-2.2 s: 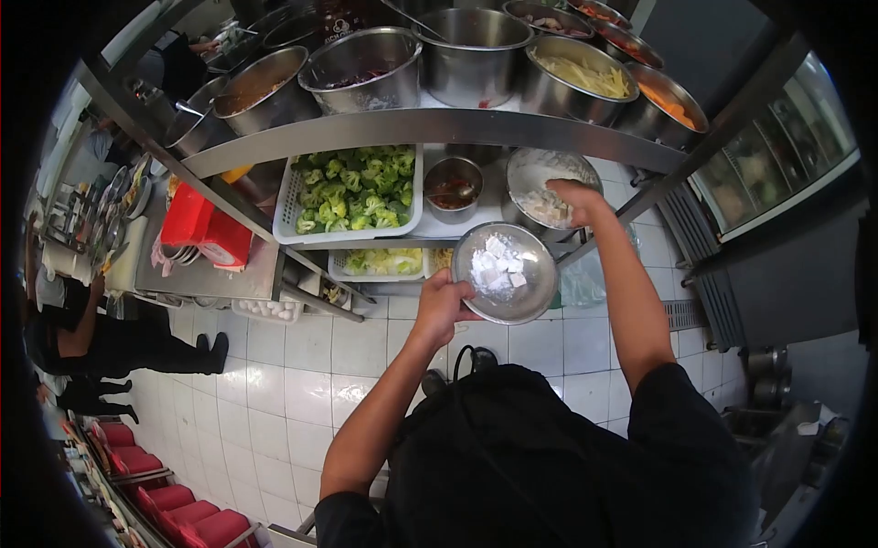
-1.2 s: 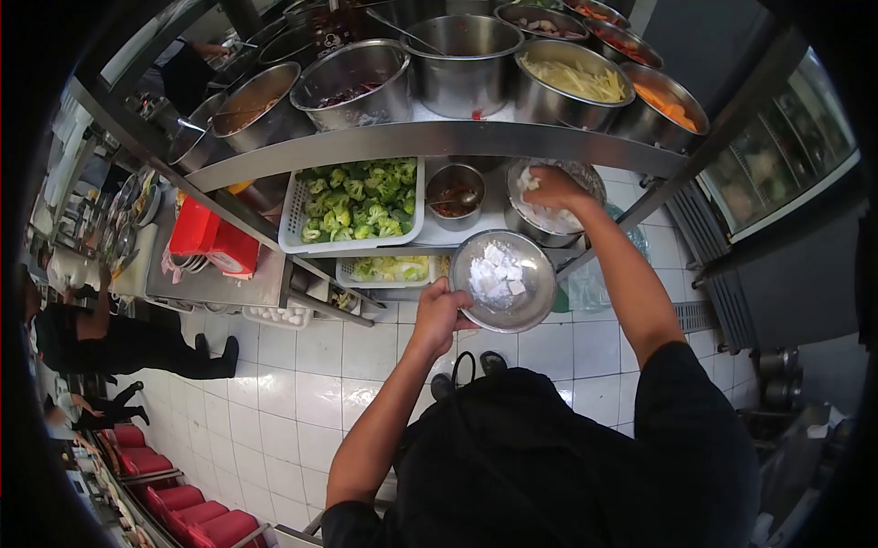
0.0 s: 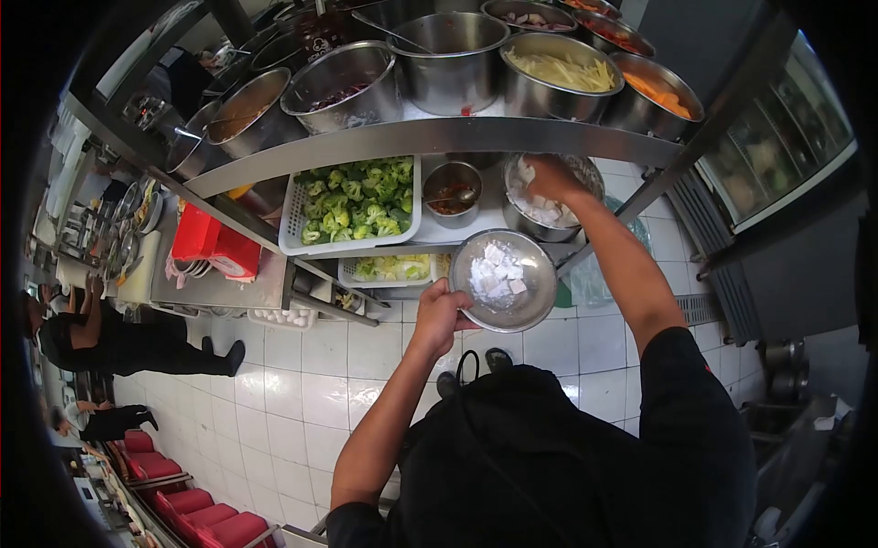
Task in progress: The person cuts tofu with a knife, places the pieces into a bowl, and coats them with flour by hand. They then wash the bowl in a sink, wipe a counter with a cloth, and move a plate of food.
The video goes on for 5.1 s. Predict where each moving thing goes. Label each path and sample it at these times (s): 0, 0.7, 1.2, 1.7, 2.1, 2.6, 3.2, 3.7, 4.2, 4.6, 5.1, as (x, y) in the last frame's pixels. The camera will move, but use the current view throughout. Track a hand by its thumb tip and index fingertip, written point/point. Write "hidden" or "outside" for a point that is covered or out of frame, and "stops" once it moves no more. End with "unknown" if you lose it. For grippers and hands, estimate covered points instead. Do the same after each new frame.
steel bowl of floured tofu cubes: (502, 279) (504, 281) (516, 279) (517, 285) (508, 286) (512, 279) (510, 284) (519, 278) (527, 282) (515, 285) (527, 282)
left hand: (468, 298)/(467, 290) (470, 299)/(468, 291) (483, 295)/(482, 288) (482, 302)/(484, 289) (472, 307)/(475, 295) (478, 297)/(479, 287) (479, 301)/(479, 290) (484, 295)/(486, 286) (492, 298)/(495, 288) (481, 303)/(483, 292) (493, 297)/(495, 288)
right hand: (532, 185)/(524, 163) (536, 207)/(520, 180) (542, 184)/(541, 153) (550, 215)/(529, 186) (541, 202)/(525, 182) (551, 181)/(542, 165) (542, 201)/(523, 182) (555, 189)/(549, 165) (543, 202)/(527, 178) (543, 178)/(529, 169) (554, 198)/(559, 174)

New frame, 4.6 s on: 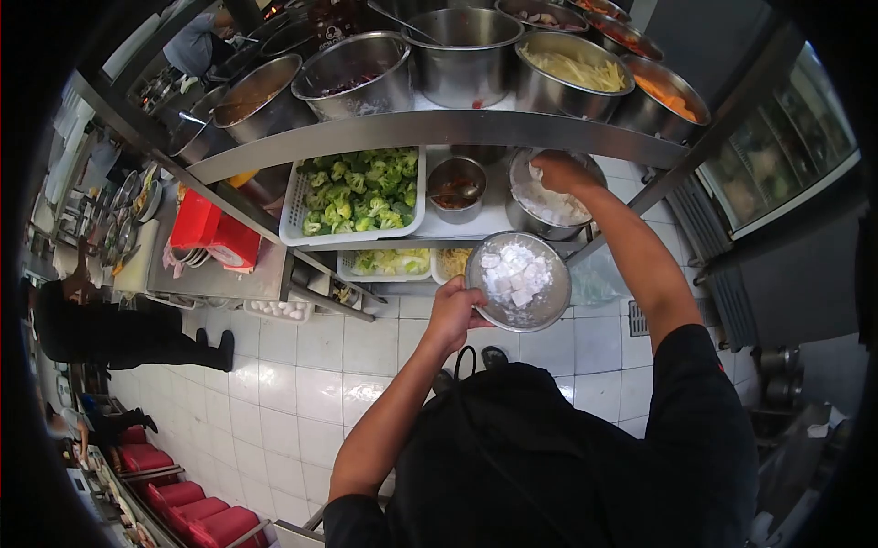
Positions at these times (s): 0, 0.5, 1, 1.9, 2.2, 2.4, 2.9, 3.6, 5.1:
right hand: (547, 177)/(533, 167) (558, 196)/(563, 173) (536, 186)/(546, 166) (550, 215)/(538, 182) (551, 211)/(543, 183) (556, 188)/(552, 169) (553, 203)/(561, 184) (544, 207)/(558, 178) (544, 240)/(546, 214)

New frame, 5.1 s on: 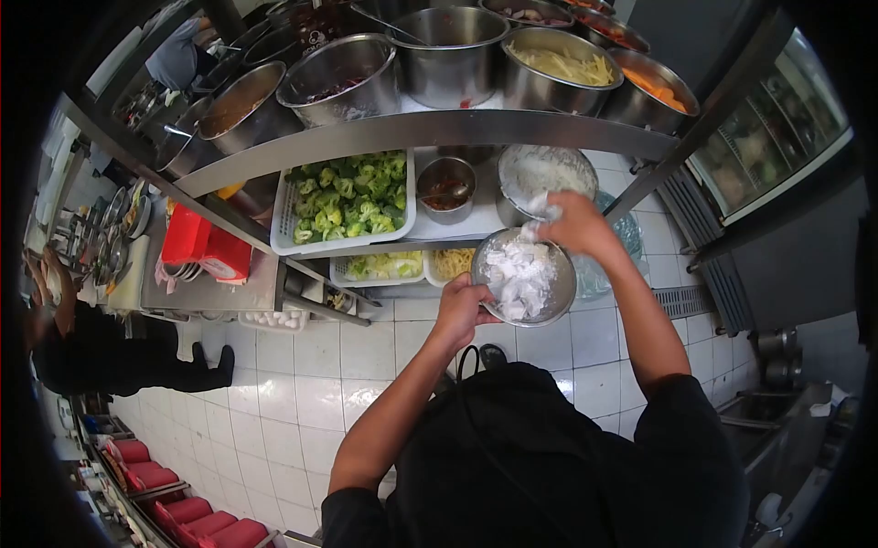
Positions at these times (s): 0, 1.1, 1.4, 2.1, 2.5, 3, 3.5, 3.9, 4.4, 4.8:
left hand: (490, 294)/(492, 282) (484, 297)/(482, 287) (487, 293)/(484, 285) (489, 292)/(491, 280) (477, 297)/(475, 285) (480, 292)/(475, 287) (483, 295)/(481, 282) (489, 291)/(488, 279) (483, 298)/(480, 287) (475, 297)/(470, 288)
right hand: (538, 237)/(539, 211) (548, 188)/(546, 174) (556, 183)/(557, 170) (541, 195)/(542, 172) (522, 198)/(519, 171) (530, 192)/(530, 168) (536, 186)/(540, 164) (547, 248)/(543, 226) (545, 214)/(544, 199) (542, 192)/(537, 180)

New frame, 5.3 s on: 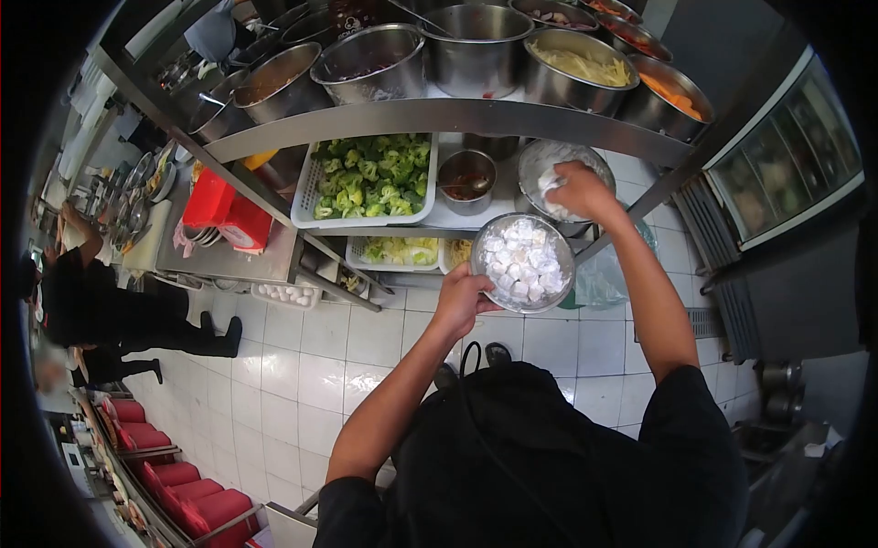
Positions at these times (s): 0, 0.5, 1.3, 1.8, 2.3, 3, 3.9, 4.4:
right hand: (549, 196)/(550, 184) (550, 194)/(550, 179) (559, 187)/(555, 167) (531, 184)/(533, 180) (568, 203)/(564, 189) (560, 206)/(552, 188) (565, 179)/(557, 166) (557, 188)/(552, 180)

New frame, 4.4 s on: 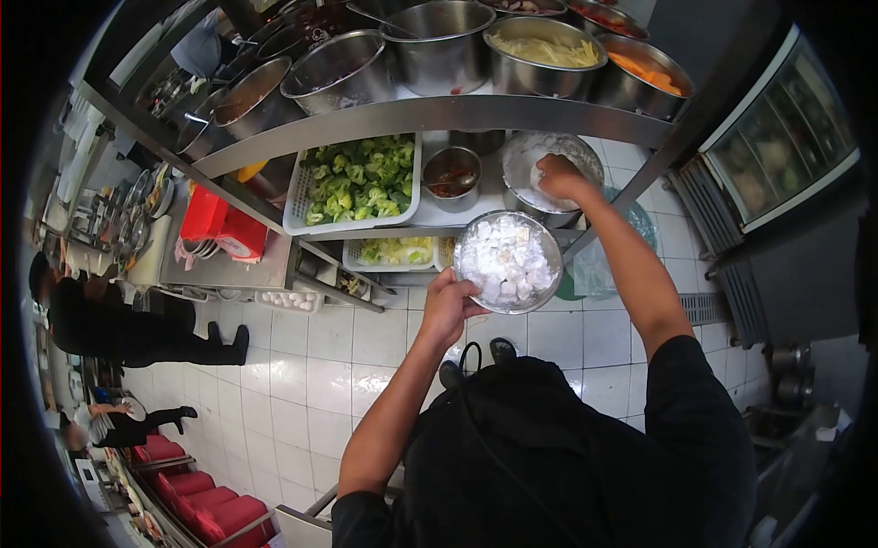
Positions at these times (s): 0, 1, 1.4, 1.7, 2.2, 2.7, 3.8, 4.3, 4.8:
steel bowl of floured tofu cubes: (508, 262) (504, 258) (504, 259) (504, 258) (501, 256) (428, 285) (189, 454) (186, 498) (166, 494)
left hand: (475, 286)/(476, 273) (471, 286)/(470, 273) (471, 287)/(471, 273) (472, 286)/(473, 272) (472, 285)/(473, 270) (407, 307)/(399, 308) (202, 468)/(201, 467) (197, 506)/(197, 507) (172, 502)/(173, 503)
right hand: (545, 180)/(540, 171) (545, 198)/(543, 188) (548, 188)/(541, 180) (555, 174)/(547, 170) (552, 175)/(543, 156) (439, 254)/(434, 240) (149, 451)/(147, 451) (166, 485)/(165, 484) (141, 447)/(141, 447)

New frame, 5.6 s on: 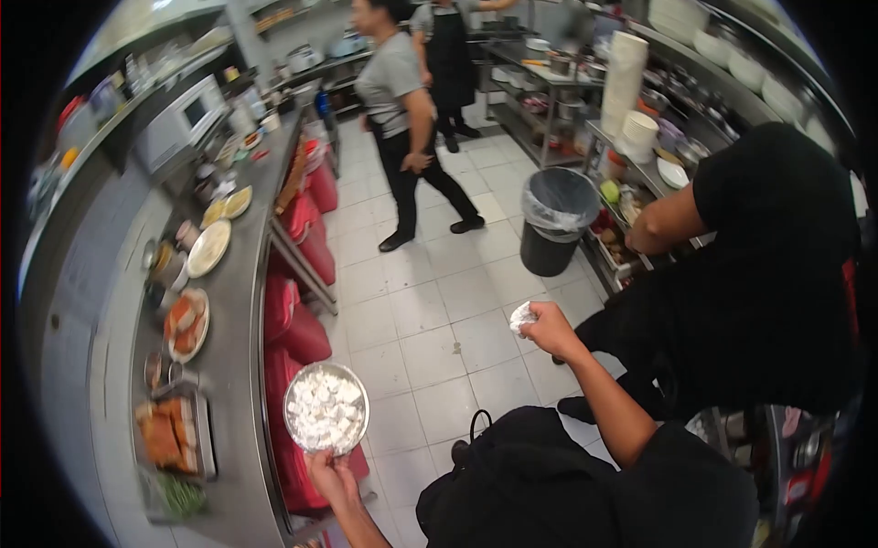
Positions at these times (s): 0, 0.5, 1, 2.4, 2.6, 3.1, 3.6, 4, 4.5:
steel bowl of floured tofu cubes: (327, 408) (375, 245) (401, 169) (634, 90) (668, 104) (683, 129) (671, 143) stops
empty steel bowl with flour residue: hidden hidden hidden hidden hidden (684, 156) (684, 156) (695, 165) (705, 157)
left hand: (327, 454)/(316, 440) (366, 263)/(358, 253) (389, 173)/(385, 168) (511, 122)/(507, 129) (468, 162)/(461, 169) (462, 209)/(458, 213) (489, 190)/(483, 198) (486, 194)/(479, 201) (482, 188)/(474, 197)
right hand: (521, 329)/(521, 325) (511, 236)/(511, 234) (462, 156)/(465, 162) (646, 102)/(648, 104) (677, 113)/(681, 122) (687, 132)/(691, 140) (693, 149)/(697, 153) (712, 171)/(716, 176) (710, 168)/(712, 175)

